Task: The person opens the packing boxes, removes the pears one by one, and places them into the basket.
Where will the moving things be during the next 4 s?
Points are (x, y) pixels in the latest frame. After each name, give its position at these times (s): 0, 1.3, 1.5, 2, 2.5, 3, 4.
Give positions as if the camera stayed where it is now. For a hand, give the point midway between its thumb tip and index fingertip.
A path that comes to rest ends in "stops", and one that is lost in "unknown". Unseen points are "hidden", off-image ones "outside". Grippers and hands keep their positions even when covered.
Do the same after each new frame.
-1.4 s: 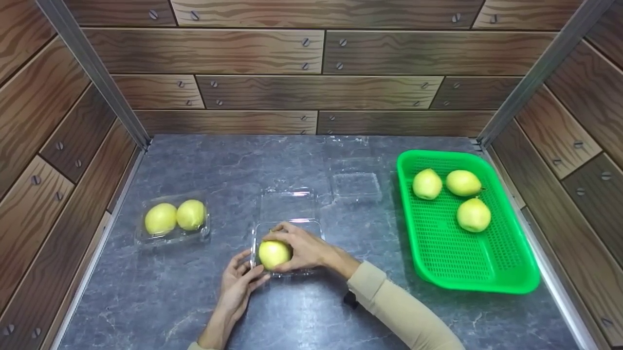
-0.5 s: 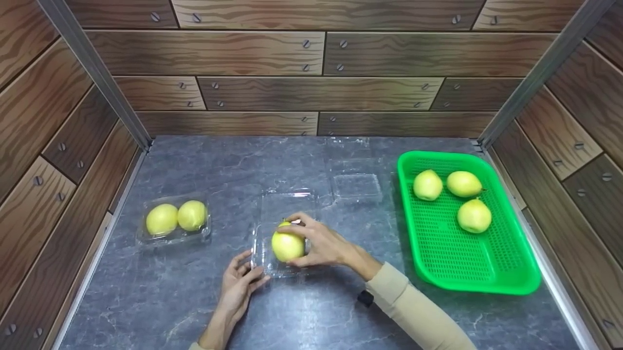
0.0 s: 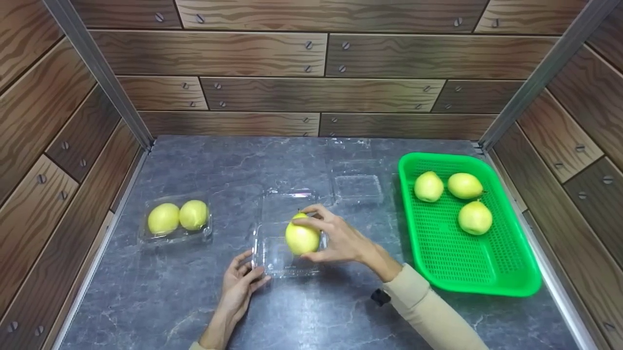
yellow pear: (303, 236) (357, 224) (368, 222) (399, 213) (421, 207) (431, 204) (431, 212)
right hand: (307, 242) (360, 232) (370, 230) (399, 219) (421, 212) (430, 208) (430, 213)

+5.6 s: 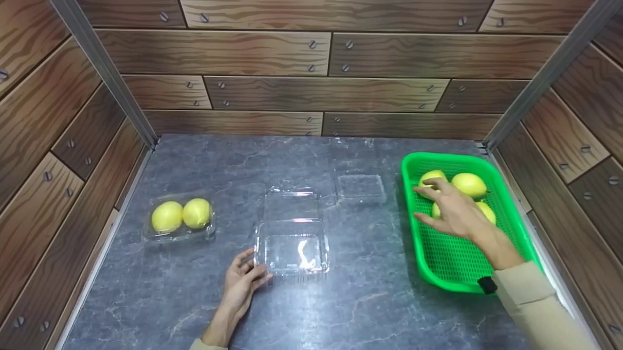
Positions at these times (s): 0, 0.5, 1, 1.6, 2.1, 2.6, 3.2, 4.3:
open clear plastic clamshell box: (292, 232) (292, 232) (292, 232) (292, 232) (292, 232) (292, 232) (293, 228) (295, 209)
left hand: (271, 260) (271, 260) (271, 260) (271, 260) (271, 259) (271, 259) (273, 256) (278, 237)
right hand: (419, 206) (391, 218) (363, 239) (335, 264) (326, 273) (323, 279) (323, 270) (324, 249)

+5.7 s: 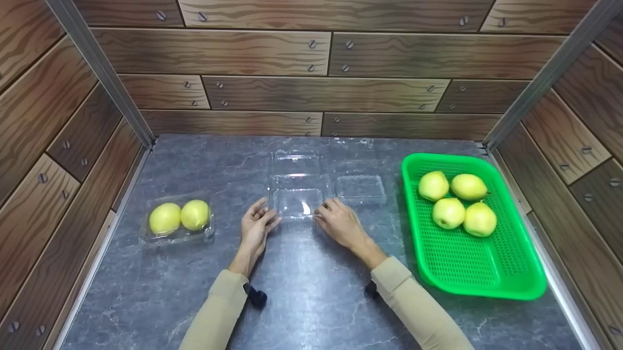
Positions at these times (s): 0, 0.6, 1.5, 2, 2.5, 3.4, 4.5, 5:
open clear plastic clamshell box: (297, 186) (297, 177) (297, 171) stops
clear clamshell box with two pears: (178, 220) (178, 220) (178, 220) (178, 220) (178, 220) (178, 220) (181, 219) (195, 225)
left hand: (281, 209) (281, 199) (282, 191) (279, 191) (269, 195) (194, 201) (176, 219) (187, 225)
right hand: (325, 220) (324, 209) (324, 200) (323, 201) (317, 203) (269, 225) (236, 238) (239, 237)

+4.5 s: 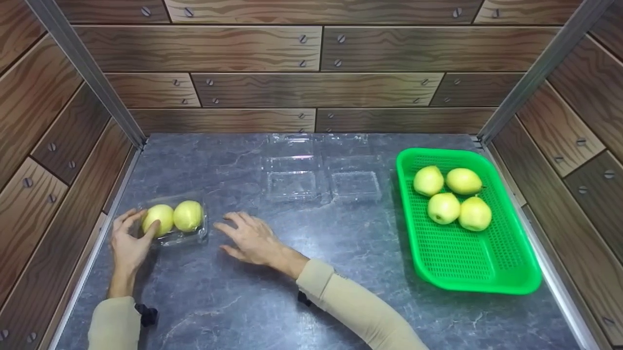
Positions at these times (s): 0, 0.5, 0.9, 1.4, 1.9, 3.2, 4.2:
clear clamshell box with two pears: (173, 221) (187, 226) (198, 229) (204, 229) (208, 231) (228, 236) (251, 238)
left hand: (168, 221) (180, 226) (191, 228) (196, 228) (201, 233) (220, 240) (242, 244)
right hand: (230, 239) (233, 237) (232, 240) (231, 243) (238, 245) (258, 251) (280, 257)

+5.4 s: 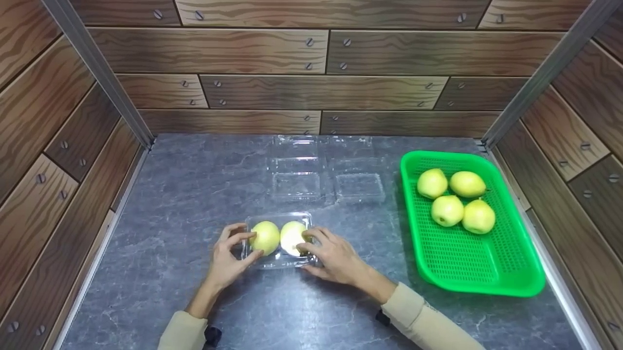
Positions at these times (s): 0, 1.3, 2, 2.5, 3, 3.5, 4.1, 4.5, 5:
clear clamshell box with two pears: (279, 240) (296, 248) (299, 251) stops
left hand: (271, 246) (288, 254) (289, 251) (290, 247) (292, 243) (285, 234) (266, 248) (269, 260) (278, 267)
right hand: (309, 259) (326, 269) (327, 277) (324, 283) (319, 286) (319, 287) (339, 275) stops

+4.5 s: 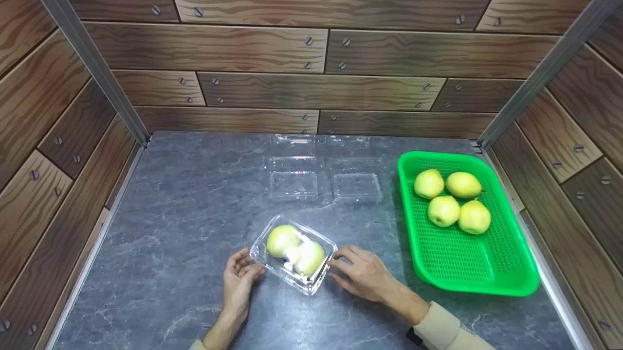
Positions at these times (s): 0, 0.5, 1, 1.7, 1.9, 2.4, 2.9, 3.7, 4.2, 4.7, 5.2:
left hand: (266, 259) (275, 266) (278, 269) (279, 268) (279, 267) stops
right hand: (338, 271) (337, 273) (336, 274) (335, 276) (333, 276) (329, 276) (325, 282) (324, 279) (326, 276) (327, 275) (328, 265)

